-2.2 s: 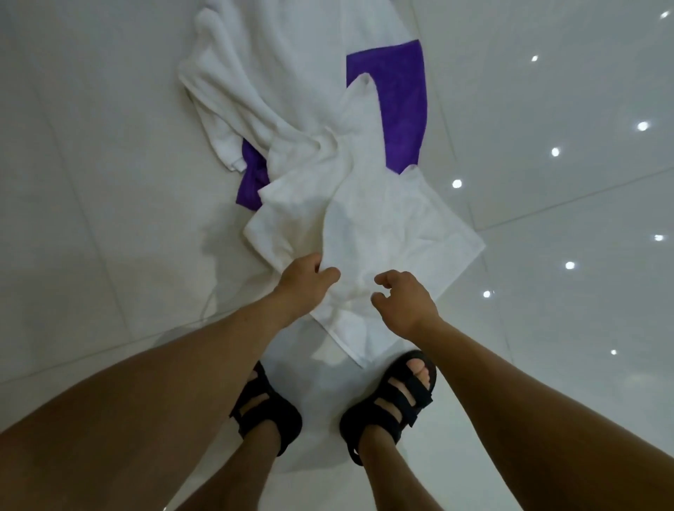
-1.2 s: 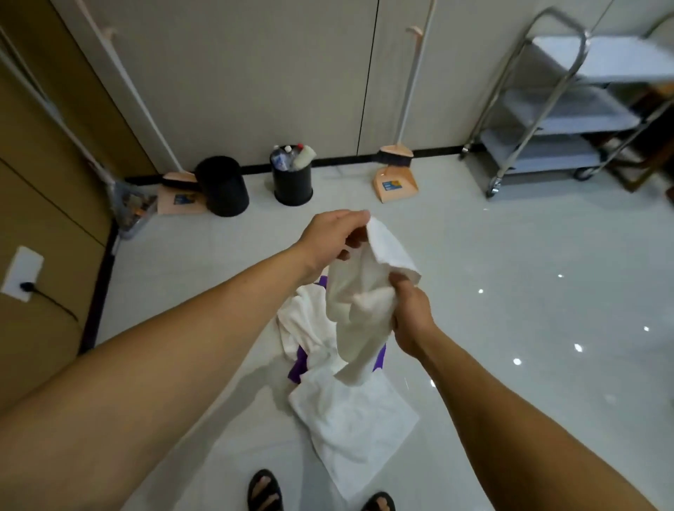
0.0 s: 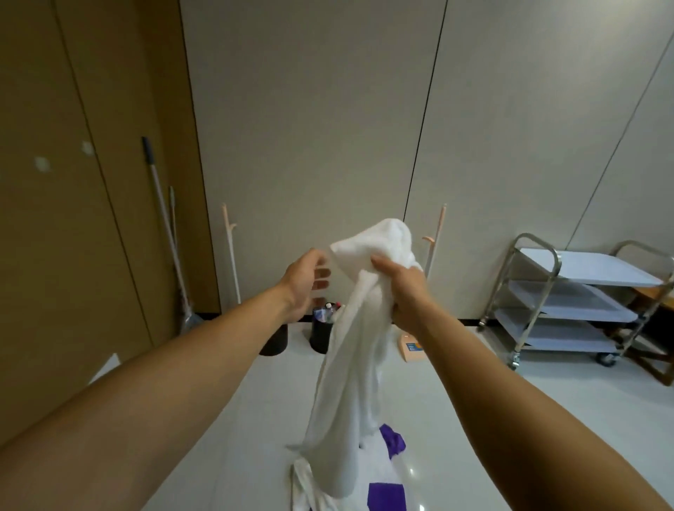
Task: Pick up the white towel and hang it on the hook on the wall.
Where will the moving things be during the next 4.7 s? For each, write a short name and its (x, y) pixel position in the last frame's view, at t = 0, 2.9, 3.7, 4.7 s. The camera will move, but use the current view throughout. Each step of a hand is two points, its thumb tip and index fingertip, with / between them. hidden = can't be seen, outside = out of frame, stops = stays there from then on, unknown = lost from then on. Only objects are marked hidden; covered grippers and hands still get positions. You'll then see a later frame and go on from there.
white towel: (353, 348) outside outside outside
left hand: (331, 259)/(336, 268) outside unknown
right hand: (369, 261)/(377, 260) (8, 333)/(17, 336) outside outside

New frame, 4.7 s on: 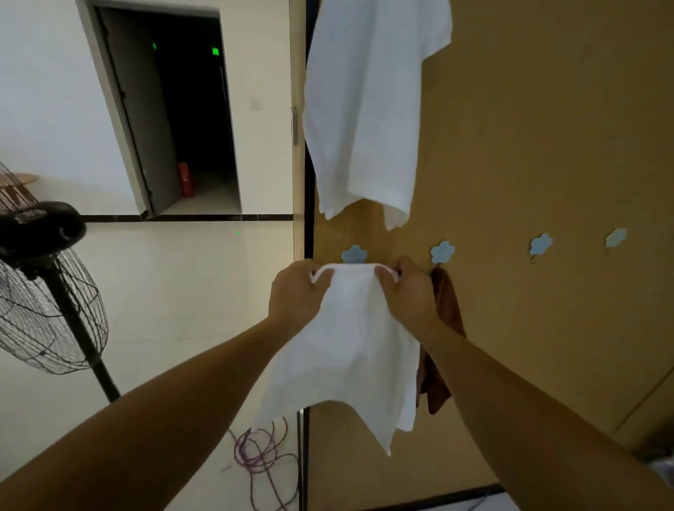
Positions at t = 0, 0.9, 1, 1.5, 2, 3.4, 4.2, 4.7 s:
white towel: (350, 346) (343, 338) (343, 338) (349, 358) (346, 372) (343, 354) stops
left hand: (328, 266)/(321, 280) (331, 254)/(325, 266) (327, 254)/(321, 268) (339, 288)/(337, 299) (351, 303)/(337, 291) (350, 373)/(328, 347) outside unknown
right hand: (381, 264)/(388, 269) (377, 251)/(381, 259) (373, 250)/(379, 258) (361, 277)/(371, 281) (364, 288)/(369, 291) (367, 367)/(381, 332) outside unknown

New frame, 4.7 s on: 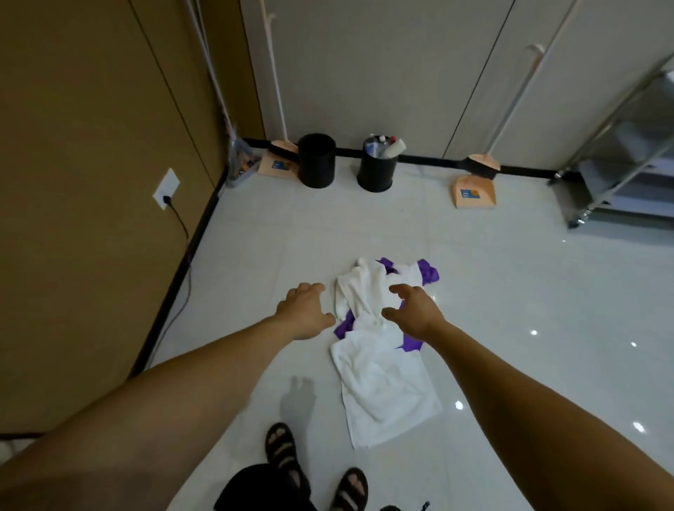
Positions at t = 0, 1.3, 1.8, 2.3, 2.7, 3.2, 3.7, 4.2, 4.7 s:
white towel: (384, 390) (381, 389) (396, 364) (433, 302) (500, 248) (490, 221) (376, 212) (190, 142) (95, 175)
left hand: (334, 316)/(318, 283) (359, 411)/(355, 403) (384, 379)/(380, 361) (435, 292)/(432, 288) (492, 212)/(478, 207) (453, 53)/(443, 78) (383, 123)/(368, 93) outside/(124, 6) outside/(15, 102)
right hand: (382, 311)/(391, 289) (363, 441)/(361, 446) (410, 381)/(414, 382) (468, 253)/(463, 257) (526, 154)/(515, 153) (480, 165)/(482, 174) outside (167, 51)/(168, 50) outside/(29, 14)

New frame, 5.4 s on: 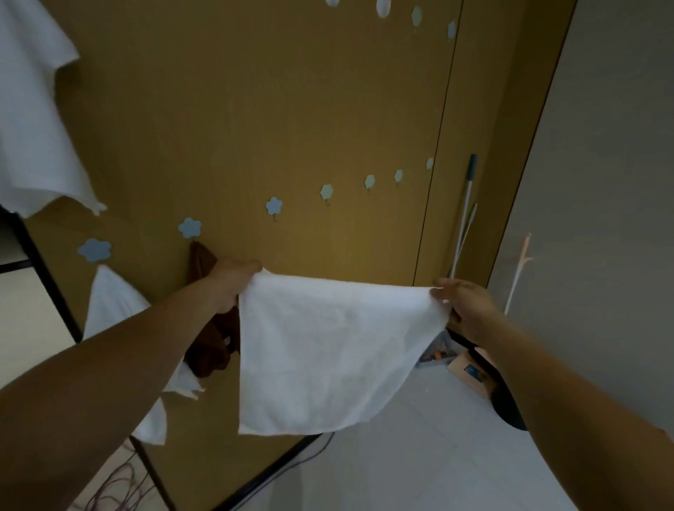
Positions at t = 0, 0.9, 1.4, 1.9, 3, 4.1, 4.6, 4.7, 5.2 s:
white towel: (326, 350) (342, 360) (319, 327) (271, 263) (169, 70) (180, 92) (181, 96) (177, 90) (172, 95)
left hand: (261, 263)/(257, 270) (275, 321)/(268, 313) (232, 268)/(222, 281) (177, 166)/(175, 177) outside outside/(152, 11) (137, 75)/(151, 87) (143, 97)/(156, 107) (253, 250)/(248, 242)
right hand: (430, 294)/(431, 287) (409, 286)/(406, 284) (377, 247)/(381, 250) (291, 186)/(298, 189) outside outside (162, 62)/(171, 71) (171, 77)/(178, 86) (269, 232)/(287, 235)

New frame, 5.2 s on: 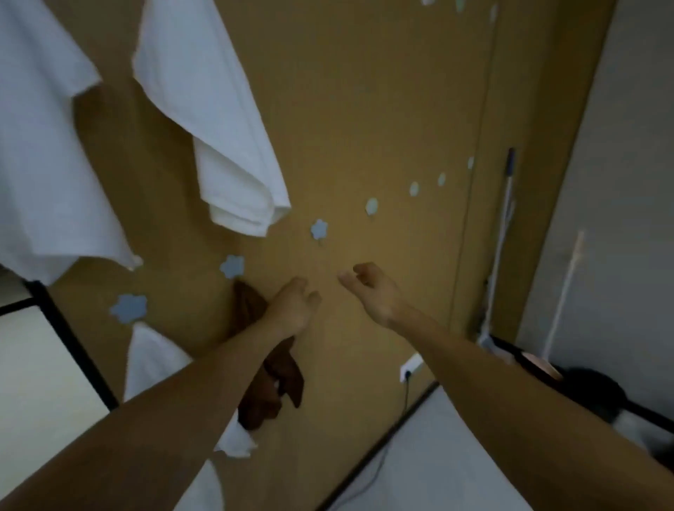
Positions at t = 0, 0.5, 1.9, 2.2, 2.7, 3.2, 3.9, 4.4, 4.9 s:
left hand: (314, 290)/(303, 279) (621, 468)/(592, 439) outside outside outside outside outside outside outside
right hand: (340, 271)/(353, 269) outside outside outside outside outside outside outside outside

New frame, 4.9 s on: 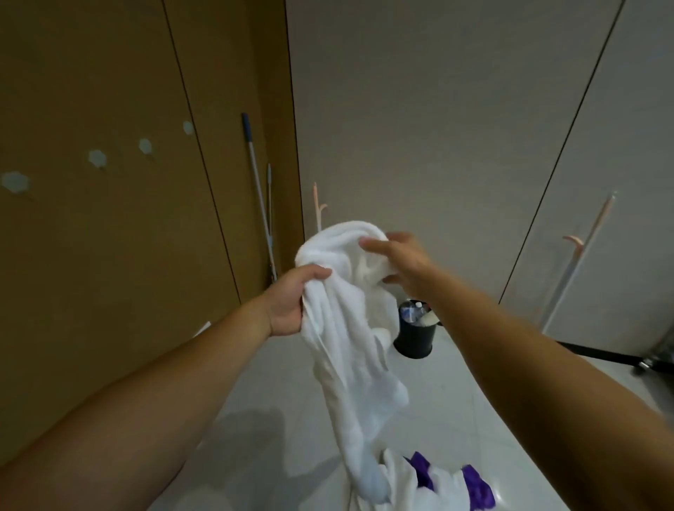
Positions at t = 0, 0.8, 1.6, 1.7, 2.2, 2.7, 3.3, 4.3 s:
white towel: (353, 337) (331, 325) (355, 346) (346, 356) (311, 334) (329, 383) (301, 350) (214, 367)
left hand: (333, 277)/(344, 279) (320, 243)/(342, 234) (228, 336)/(231, 338) (217, 326)/(222, 329) (212, 264)/(225, 265) (216, 316)/(221, 323) (178, 302)/(176, 307) (97, 364)/(105, 354)
right hand: (361, 239)/(369, 245) (336, 300)/(323, 314) (383, 241)/(389, 245) (390, 239)/(396, 242) (393, 246)/(383, 259) (392, 301)/(395, 319) (383, 283)/(386, 293) (278, 283)/(284, 273)

